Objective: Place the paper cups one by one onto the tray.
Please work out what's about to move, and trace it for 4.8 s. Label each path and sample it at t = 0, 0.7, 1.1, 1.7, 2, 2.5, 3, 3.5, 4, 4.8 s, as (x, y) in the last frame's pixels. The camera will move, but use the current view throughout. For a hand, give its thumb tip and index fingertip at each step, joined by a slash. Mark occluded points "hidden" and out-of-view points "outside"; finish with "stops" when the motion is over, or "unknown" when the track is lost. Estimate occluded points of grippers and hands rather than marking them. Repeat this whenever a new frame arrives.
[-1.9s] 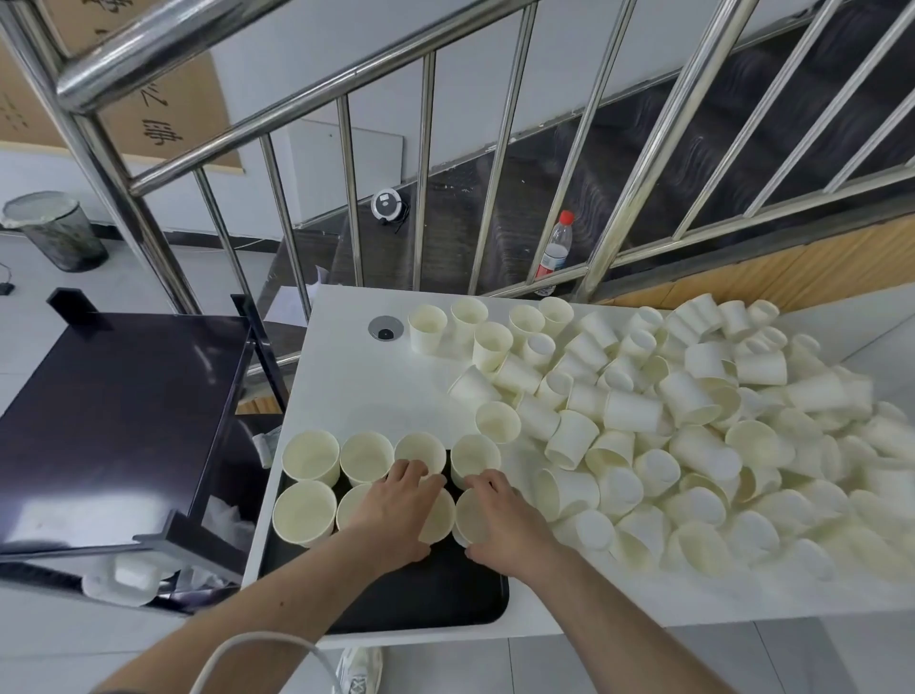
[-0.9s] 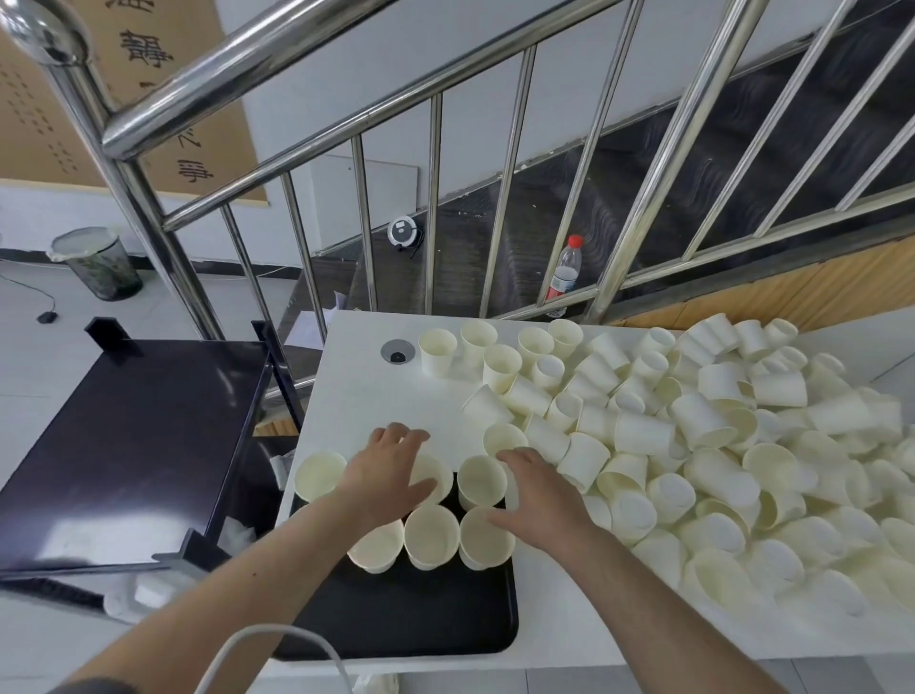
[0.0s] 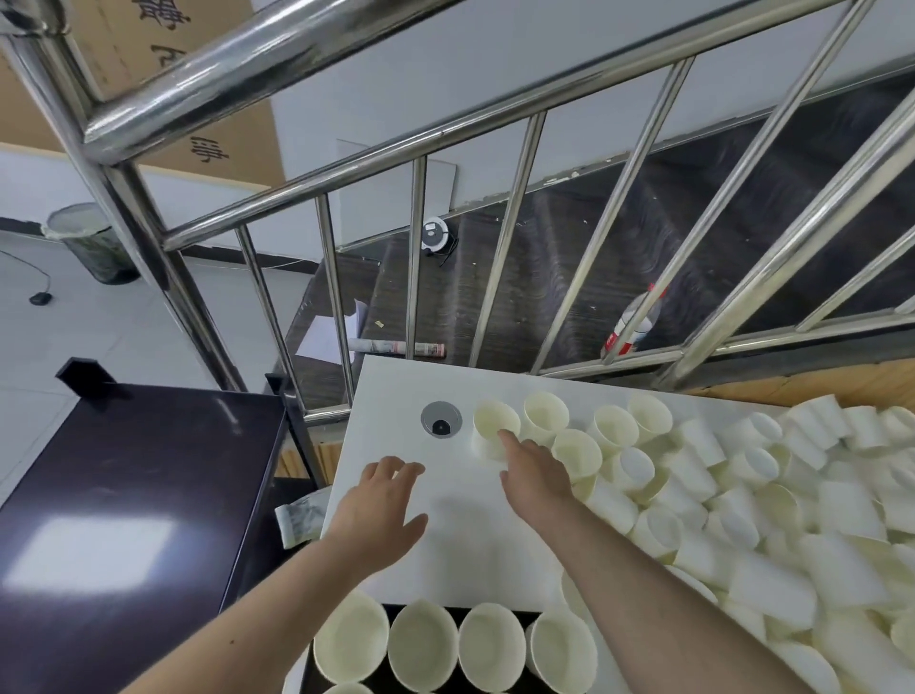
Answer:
white paper cup: (495, 428) (430, 496) (422, 502) (426, 502) (424, 506) (414, 517) (355, 617) (356, 646) (353, 643) (365, 660)
white paper cup: (554, 518) (554, 518) (534, 504) (502, 481) (493, 502) (484, 514) (444, 622) (416, 640) stops
left hand: (429, 505)/(424, 455) (438, 517)/(427, 439) (423, 524)/(426, 455) (429, 519)/(433, 454) (430, 528)/(434, 459) (421, 530)/(431, 463) (378, 628)/(376, 535) (380, 667)/(375, 568) (372, 656)/(366, 572) (441, 583)/(440, 529)
right hand: (507, 467)/(502, 432) (447, 506)/(443, 491) (518, 500)/(522, 458) (497, 503)/(511, 504) (481, 531)/(492, 470) (472, 539)/(470, 471) (428, 661)/(420, 563) (402, 689)/(401, 584) (402, 671)/(406, 592) (558, 574)/(586, 533)

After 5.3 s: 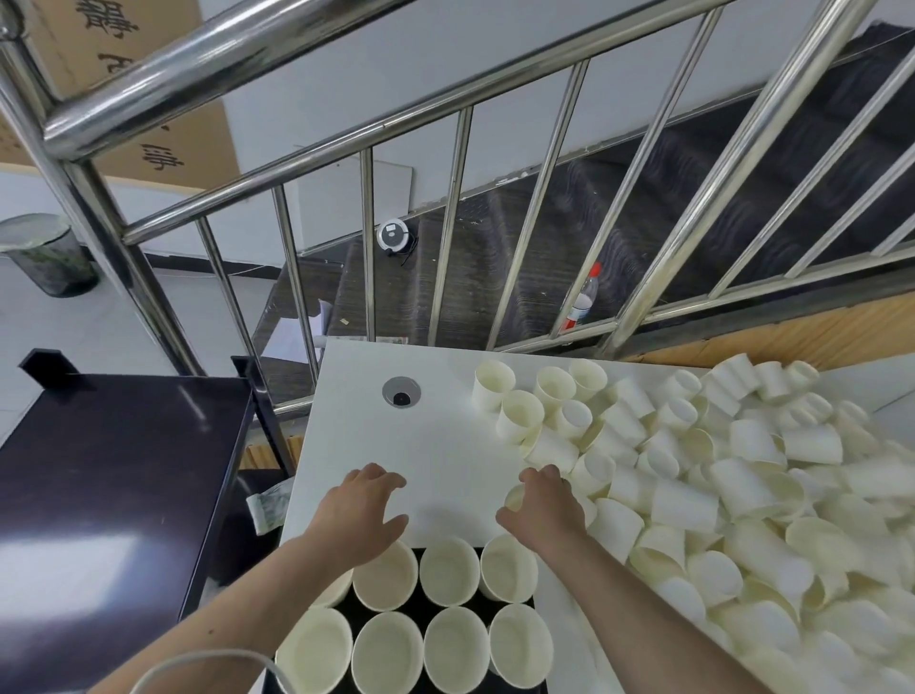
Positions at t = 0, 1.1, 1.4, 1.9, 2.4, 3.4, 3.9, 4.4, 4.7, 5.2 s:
white paper cup: (520, 502) (432, 484) (418, 472) (415, 472) (421, 474) (460, 566) (456, 570) stops
white paper cup: (519, 416) (519, 416) (521, 415) (479, 459) (479, 469) (527, 560) (505, 569) stops
left hand: (411, 506)/(408, 468) (436, 505)/(435, 440) (424, 489)/(419, 432) (420, 492)/(416, 433) (428, 490)/(428, 433) (476, 590)/(475, 507) (459, 591)/(465, 521) (453, 587)/(458, 535) (470, 558)/(467, 503) (443, 463)/(435, 424)
right hand: (500, 505)/(522, 475) (484, 444)/(489, 422) (514, 437)/(515, 418) (479, 480)/(489, 474) (469, 486)/(467, 436) (512, 584)/(507, 509) (497, 590)/(501, 520) (496, 590)/(500, 520) (500, 546)/(508, 495) (499, 450)/(510, 414)

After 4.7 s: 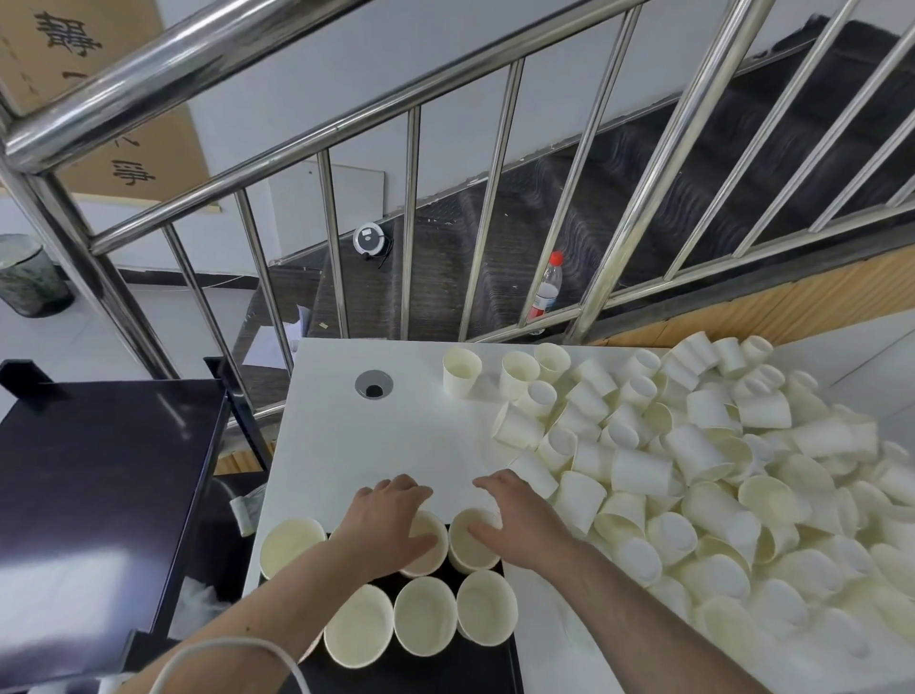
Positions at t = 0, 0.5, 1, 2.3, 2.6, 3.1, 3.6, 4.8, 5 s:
white paper cup: (460, 372) (460, 372) (461, 370) (401, 453) (396, 453) (390, 441) (341, 501) (298, 611) (301, 611)
white paper cup: (518, 428) (518, 428) hidden (495, 440) (493, 443) (474, 426) (427, 501) (357, 618) (359, 615)
left hand: (436, 529)/(434, 480) (409, 442)/(401, 408) (400, 431)/(393, 402) (404, 461)/(393, 407) (400, 461)/(389, 407) (401, 454)/(382, 396) (355, 535)/(331, 455) (304, 656)/(289, 561) (297, 652)/(290, 563)
right hand: (465, 516)/(473, 470) (464, 430)/(476, 396) (463, 396)/(464, 368) (481, 456)/(493, 409) (479, 451)/(488, 416) (468, 443)/(474, 385) (419, 536)/(420, 458) (349, 670)/(337, 571) (350, 664)/(336, 577)

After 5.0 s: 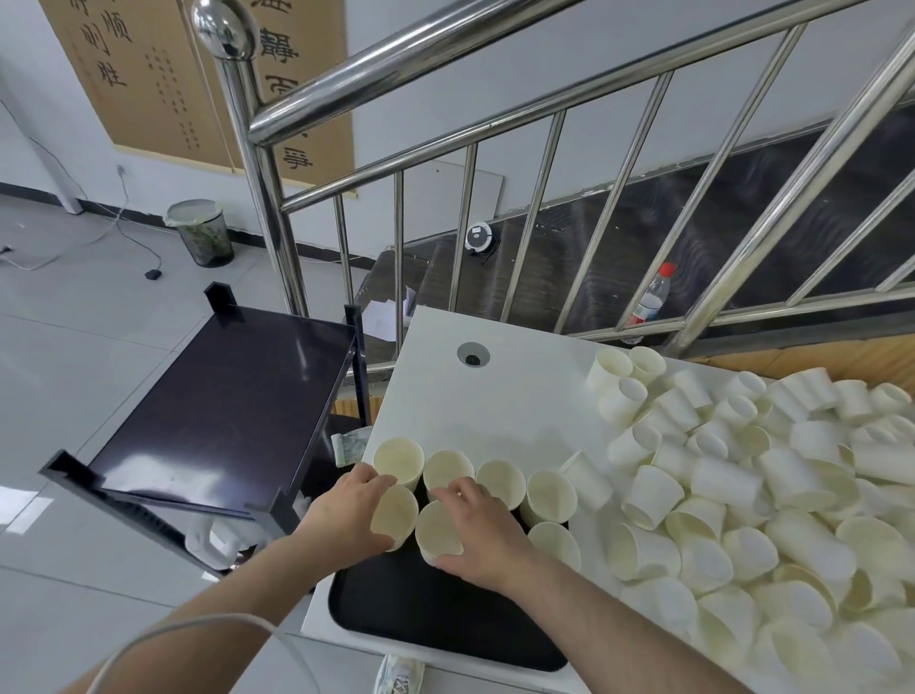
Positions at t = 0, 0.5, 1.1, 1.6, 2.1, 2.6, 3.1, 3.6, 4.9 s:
white paper cup: (586, 479) (586, 479) (586, 479) (580, 470) (548, 419) (512, 419) (506, 429) (505, 431) (523, 418)
white paper cup: (652, 497) (652, 497) (652, 497) (652, 497) (652, 497) (652, 497) (645, 494) (591, 446) (594, 434)
left hand: (396, 532)/(398, 467) (403, 525)/(404, 468) (490, 463)/(495, 430) (492, 442)/(496, 416) (547, 432)/(526, 384) (522, 430)/(513, 383) (510, 440)/(510, 393) (510, 441)/(511, 395) (542, 431)/(534, 383)
right hand: (432, 559)/(429, 490) (435, 547)/(435, 482) (590, 486)/(588, 445) (579, 488)/(584, 446) (544, 438)/(559, 399) (584, 445)/(595, 416) (644, 475)/(654, 465) (592, 452)/(596, 460) (582, 444)/(590, 396)

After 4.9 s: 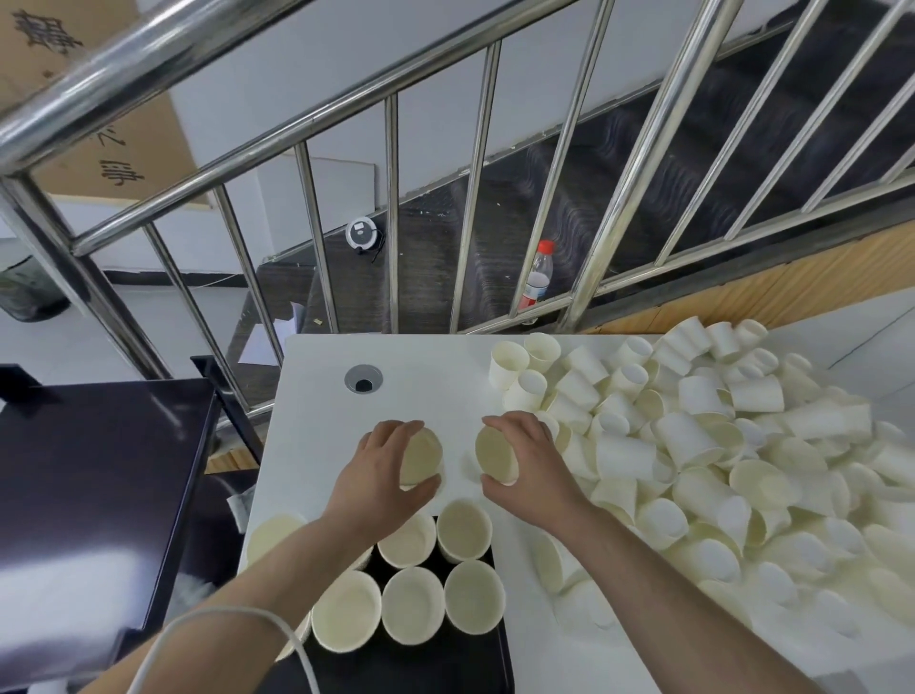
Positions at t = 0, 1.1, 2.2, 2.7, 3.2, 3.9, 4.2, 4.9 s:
white paper cup: (417, 456) (420, 602) (413, 607) stops
white paper cup: (497, 454) (477, 595) (477, 605) stops
white paper cup: (558, 561) (558, 561) (558, 561) (554, 555) (484, 463) (396, 457) (395, 459) (420, 440)
white paper cup: (540, 437) (540, 437) (540, 437) (540, 437) (540, 437) (529, 432) (520, 431) (453, 434)
left hand: (437, 473)/(420, 417) (437, 654)/(435, 552) (442, 563)/(444, 514) (440, 522)/(441, 480) (454, 490)/(439, 424) (399, 475)/(389, 421) (396, 477)/(388, 420) (448, 454)/(428, 397)
right hand: (484, 473)/(485, 415) (475, 626)/(459, 545) (537, 545)/(537, 512) (565, 536)/(553, 520) (502, 454)/(494, 439) (528, 437)/(536, 415) (519, 430)/(526, 406) (468, 413)/(458, 410)

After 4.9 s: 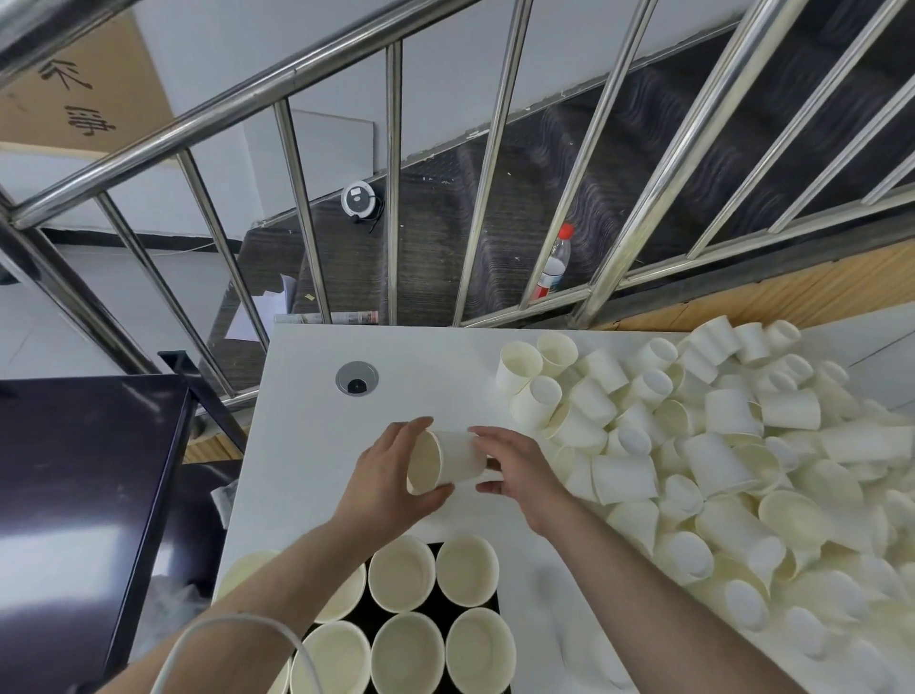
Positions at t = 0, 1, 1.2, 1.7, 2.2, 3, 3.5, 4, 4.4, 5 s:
white paper cup: (420, 464) (397, 477) (395, 474) (338, 496) (239, 579) (267, 587) (270, 592) (251, 593) stops
white paper cup: (457, 456) (488, 472) (485, 473) (439, 473) (344, 565) (327, 585) (330, 590) (337, 582) stops
white paper cup: (536, 401) (536, 401) (536, 401) (536, 401) (536, 401) (536, 401) (536, 401) (536, 401) (536, 401) (508, 421)
left hand: (453, 488)/(430, 416) (407, 495)/(404, 435) (406, 487)/(401, 429) (361, 505)/(337, 438) (273, 587)/(233, 508) (276, 612)/(266, 535) (298, 579)/(283, 517) (432, 494)/(424, 446) (495, 471)/(483, 431) (511, 471)/(473, 410)
right hand: (476, 435)/(465, 430) (478, 471)/(501, 435) (466, 491)/(480, 437) (422, 497)/(425, 430) (321, 613)/(318, 514) (320, 613)/(323, 537) (335, 593)/(335, 521) (517, 451)/(523, 408) (546, 412)/(548, 378) (525, 406)/(531, 394)

